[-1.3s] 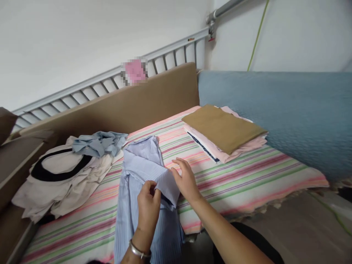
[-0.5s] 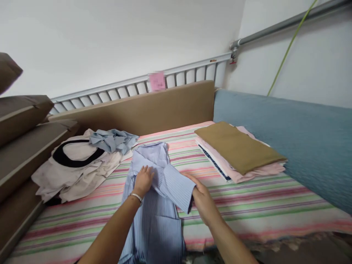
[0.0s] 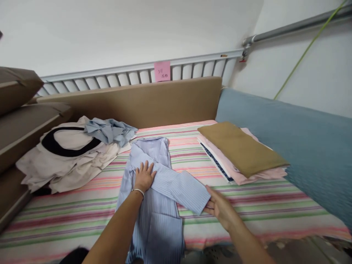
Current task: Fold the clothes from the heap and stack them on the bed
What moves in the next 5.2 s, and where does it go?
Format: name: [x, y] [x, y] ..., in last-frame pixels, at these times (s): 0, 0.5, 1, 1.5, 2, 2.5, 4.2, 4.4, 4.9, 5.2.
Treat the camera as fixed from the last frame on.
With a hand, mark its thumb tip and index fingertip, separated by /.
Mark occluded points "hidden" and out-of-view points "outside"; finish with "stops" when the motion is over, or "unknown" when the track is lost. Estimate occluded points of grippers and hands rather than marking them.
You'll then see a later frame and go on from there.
light blue striped shirt: [154, 194] [148, 190] [155, 196] [144, 196] [145, 197] [145, 200] [139, 226] [144, 209] stops
left hand: [155, 172]/[153, 164] [144, 158]/[143, 157] [141, 155]/[141, 156] [116, 185]/[117, 179] [115, 253]/[115, 253] [125, 248]/[125, 241] outside [121, 231]/[123, 227] [128, 230]/[128, 216] [128, 218]/[131, 205]
right hand: [205, 188]/[203, 188] [148, 229]/[144, 227] unknown

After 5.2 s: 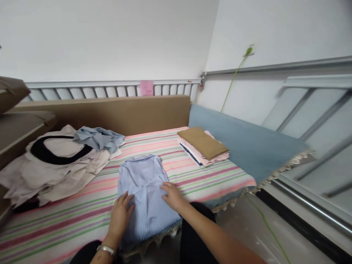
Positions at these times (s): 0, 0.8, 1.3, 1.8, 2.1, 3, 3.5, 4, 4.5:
light blue striped shirt: [145, 195] [146, 195] [145, 194] [147, 212] [152, 208] [151, 200] [148, 171] [146, 185] [149, 188]
left hand: [133, 204]/[134, 194] [132, 251]/[139, 215] [124, 233]/[138, 213] outside [126, 220]/[121, 226] [134, 182]/[134, 181] [128, 163]/[127, 162] [127, 200]/[130, 203] [135, 194]/[134, 184]
right hand: [165, 196]/[160, 186] [170, 233]/[158, 208] [171, 218]/[160, 206] [181, 237]/[180, 241] [171, 200]/[174, 204] [157, 177]/[160, 175] [160, 157]/[163, 155] [163, 196]/[161, 199] [175, 180]/[173, 182]

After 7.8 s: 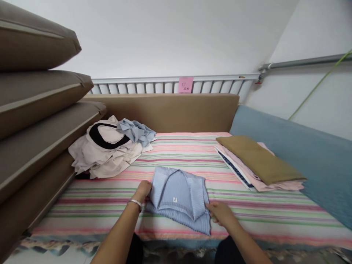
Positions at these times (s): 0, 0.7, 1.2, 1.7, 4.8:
light blue striped shirt: [178, 198] [184, 188] [188, 180] [242, 190] [197, 206]

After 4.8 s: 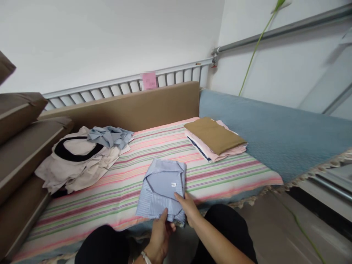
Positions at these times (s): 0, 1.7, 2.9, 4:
light blue striped shirt: [164, 189] [154, 187] [154, 186] [212, 136]
right hand: [175, 192]/[175, 192] [164, 167]/[165, 167] [171, 180]/[172, 178] [227, 137]/[229, 134]

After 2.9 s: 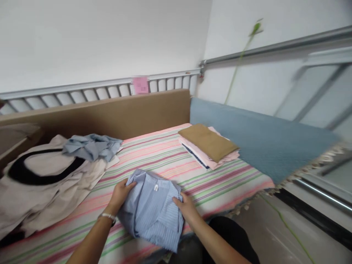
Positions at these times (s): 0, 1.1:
light blue striped shirt: [152, 208] [206, 143]
left hand: [136, 183]/[134, 184] [199, 127]/[198, 127]
right hand: [172, 198]/[171, 194] [221, 144]/[222, 141]

